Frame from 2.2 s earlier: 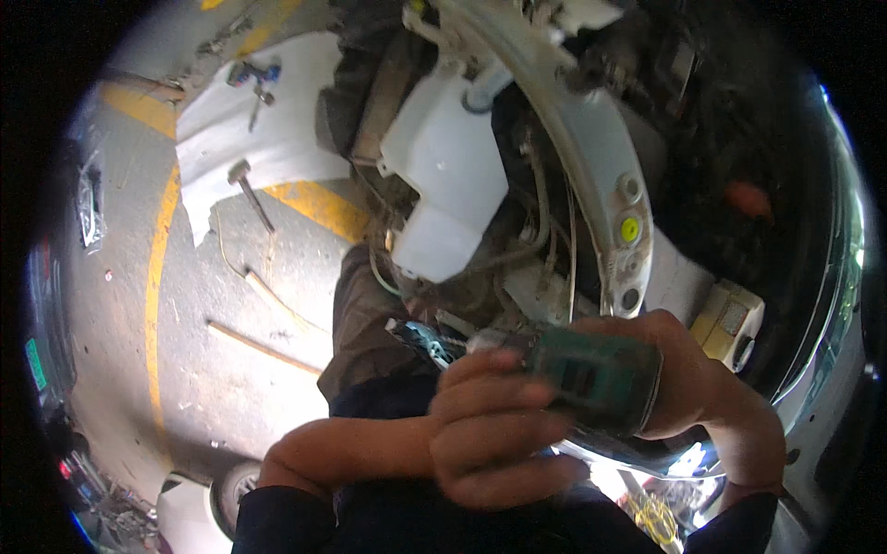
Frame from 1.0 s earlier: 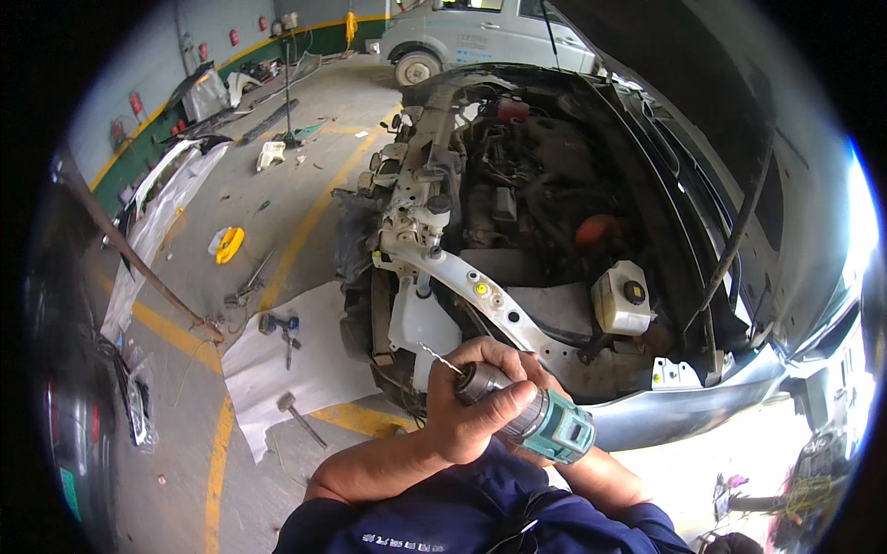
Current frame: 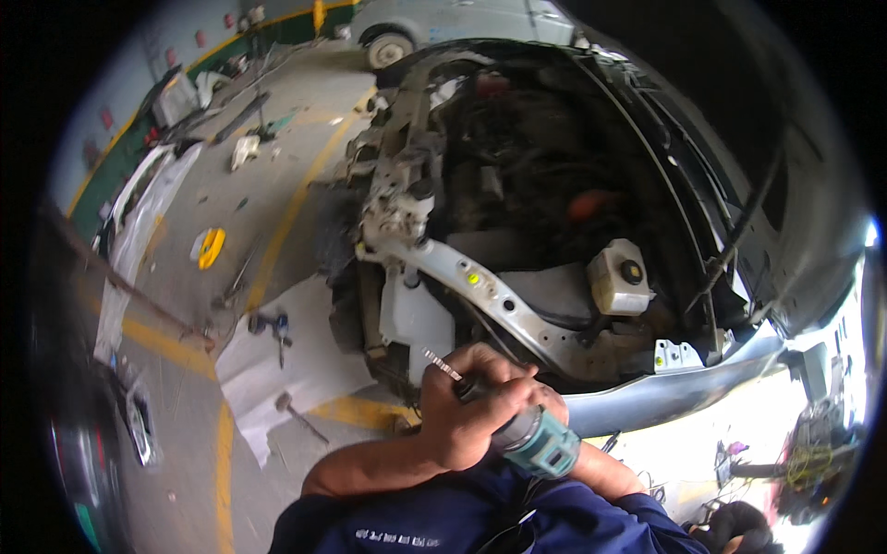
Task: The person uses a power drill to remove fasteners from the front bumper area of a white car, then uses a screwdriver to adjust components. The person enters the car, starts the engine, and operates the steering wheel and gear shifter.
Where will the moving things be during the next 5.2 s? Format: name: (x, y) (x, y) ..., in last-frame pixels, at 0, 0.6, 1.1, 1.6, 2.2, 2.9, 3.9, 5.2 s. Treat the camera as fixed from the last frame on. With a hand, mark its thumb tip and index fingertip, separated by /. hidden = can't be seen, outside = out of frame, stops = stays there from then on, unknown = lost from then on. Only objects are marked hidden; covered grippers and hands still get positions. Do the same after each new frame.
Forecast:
teal cordless power drill: (529, 438) (584, 382) (589, 356) (574, 379) (560, 378) (536, 382) (508, 382) (512, 385)
left hand: (519, 386)/(502, 391) (457, 410)/(466, 391) (457, 337)/(452, 323) (467, 346)/(473, 351) (418, 375)/(423, 362) (460, 419)/(452, 398) (450, 418)/(452, 404) (449, 418)/(452, 403)
right hand: (514, 413)/(507, 403) (502, 438)/(493, 393) (525, 417)/(520, 385) (497, 417)/(493, 387) (575, 409)/(581, 369) (552, 398)/(522, 377) (524, 380)/(501, 382) (529, 383)/(505, 384)

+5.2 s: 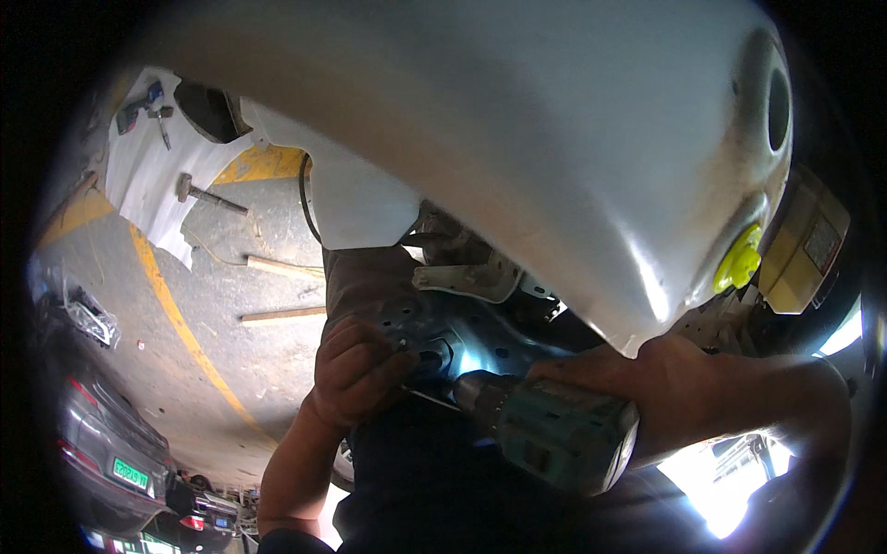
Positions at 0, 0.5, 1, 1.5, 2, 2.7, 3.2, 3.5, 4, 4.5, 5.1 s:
teal cordless power drill: (552, 429) (561, 408) (560, 400) (556, 410) (554, 414) (569, 412) (557, 421) (556, 418) (558, 407) (558, 413) (543, 377)
right hand: (586, 466)/(535, 389) (593, 471)/(541, 377) (590, 459)/(545, 377) (582, 459)/(540, 351) (576, 447)/(555, 342) (593, 468)/(563, 370) (593, 450)/(559, 381) (576, 465)/(534, 369) (582, 452)/(545, 369) (583, 456)/(545, 375) (596, 438)/(578, 362)

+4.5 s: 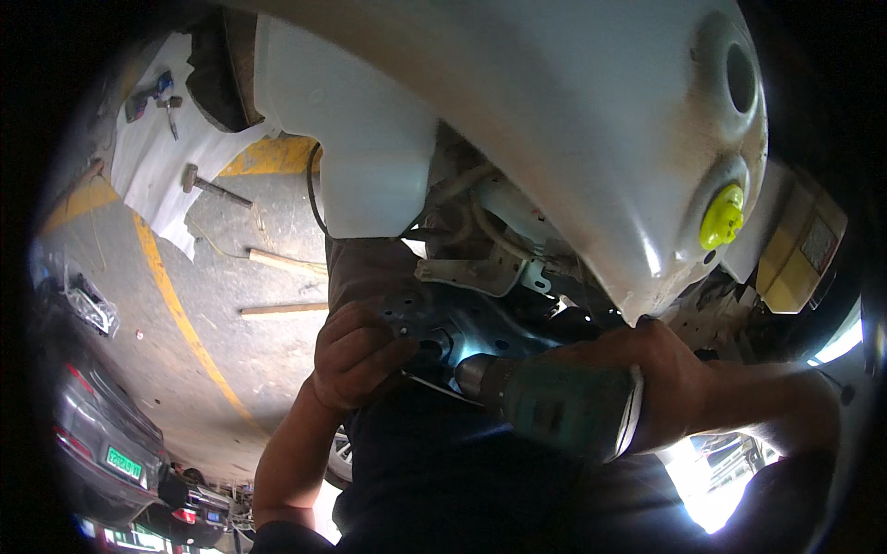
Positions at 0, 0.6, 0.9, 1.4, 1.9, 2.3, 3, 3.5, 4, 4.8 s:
teal cordless power drill: (557, 404) (543, 368) (589, 367) outside (499, 553) (621, 452) (507, 383) (479, 372) stops
left hand: (414, 360)/(410, 343) (410, 350)/(413, 335) (435, 364)/(399, 309) outside outside (516, 539)/(526, 505) (632, 459)/(641, 434) (617, 454)/(617, 414) (620, 440)/(617, 390) (615, 444)/(614, 405)
right hand: (581, 448)/(545, 366) (594, 431)/(577, 354) (610, 454)/(620, 359) (513, 512)/(508, 521) (509, 509)/(507, 530) (595, 480)/(603, 470) (591, 473)/(574, 406) (582, 465)/(546, 383) (583, 449)/(571, 388) (584, 454)/(554, 383)

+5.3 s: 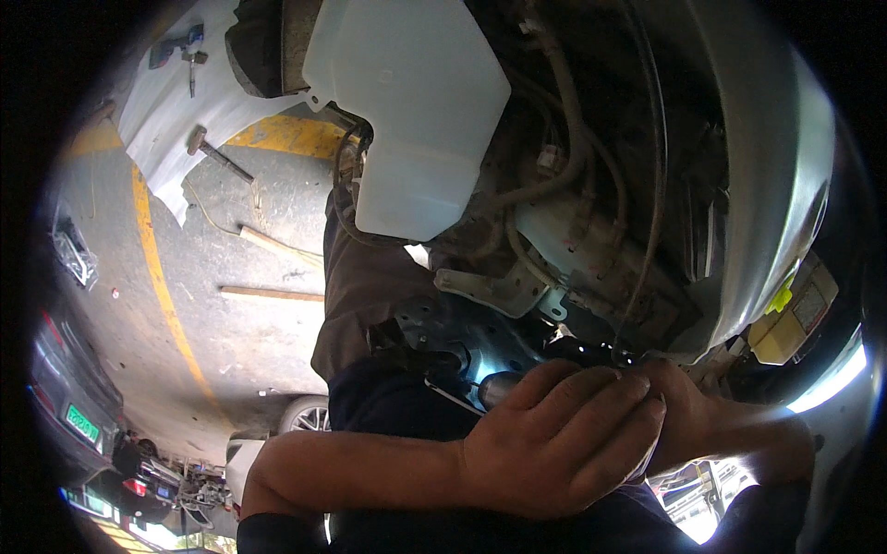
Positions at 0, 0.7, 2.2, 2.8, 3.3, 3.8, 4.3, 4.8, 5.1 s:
teal cordless power drill: (502, 389) (505, 392) (499, 392) (500, 391) (506, 395) (627, 501) (656, 517) (509, 533) (456, 509)
left hand: (642, 457)/(651, 407) (641, 461)/(655, 421) (628, 468)/(638, 431) (631, 465)/(644, 422) (640, 468)/(656, 429) (432, 404)/(414, 330) (434, 359)/(435, 327) (450, 345)/(440, 286) (508, 292)/(478, 254)
right hand: (593, 461)/(588, 411) (597, 467)/(589, 404) (591, 477)/(570, 400) (582, 461)/(574, 380) (595, 476)/(582, 413) (616, 541)/(620, 438) outside/(670, 491) (467, 541)/(505, 520) (425, 512)/(454, 497)

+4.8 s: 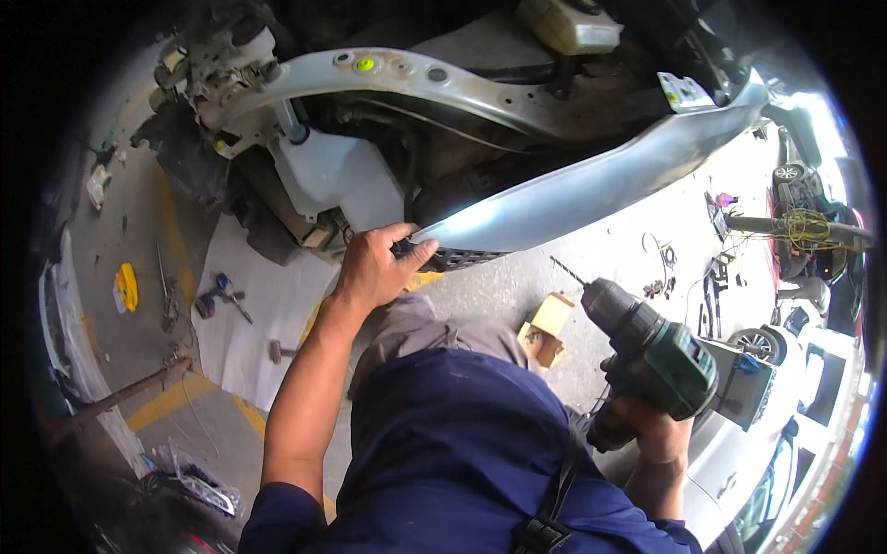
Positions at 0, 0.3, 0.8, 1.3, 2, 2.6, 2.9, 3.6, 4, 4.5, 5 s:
teal cordless power drill: (651, 360) (622, 426) (573, 459) (493, 507) (507, 522) (536, 520) (546, 523) (491, 420) (453, 339) (438, 330) (438, 330)
left hand: (433, 243)/(413, 231) (433, 195)/(422, 207) (418, 144)/(429, 175) (520, 167)/(538, 132) (440, 192)/(438, 189) (422, 166)/(418, 164) (356, 222)/(358, 235) (386, 226)/(394, 180) (407, 221)/(433, 199) (402, 213)/(436, 188) (401, 210)/(433, 182)
right hand: (619, 410)/(632, 351) (594, 455)/(610, 415) (535, 474)/(565, 445) (462, 510)/(494, 496) (471, 518)/(505, 505) (507, 517)/(536, 499) (515, 517)/(538, 493) (453, 419)/(458, 406) (424, 331)/(429, 313) (410, 316)/(416, 304) (407, 319)/(418, 308)

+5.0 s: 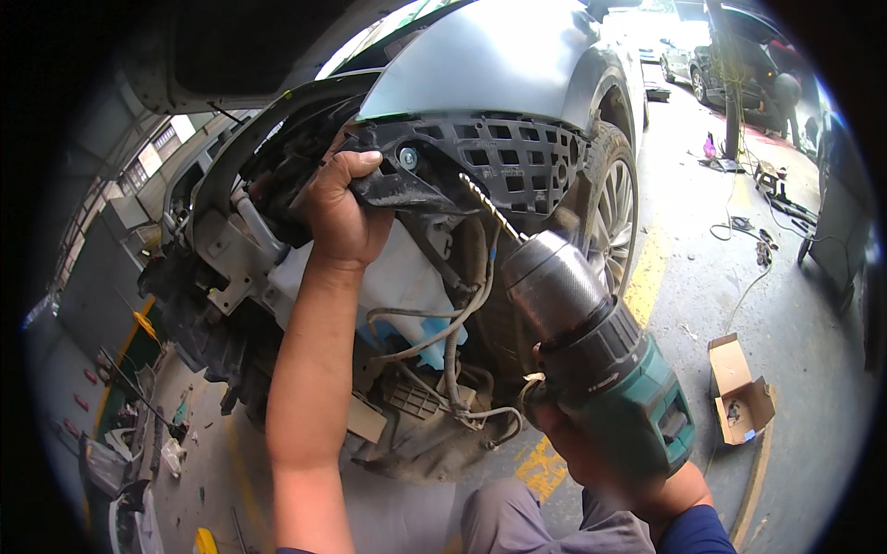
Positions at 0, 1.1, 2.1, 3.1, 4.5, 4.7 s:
teal cordless power drill: (607, 377) (526, 381) (515, 487) hidden hidden hidden
left hand: (365, 157)/(383, 110) (377, 161)/(380, 165) (468, 454)/(464, 443) unknown
right hand: (534, 414)/(528, 347) (523, 388)/(553, 305) (515, 500)/(503, 457) unknown

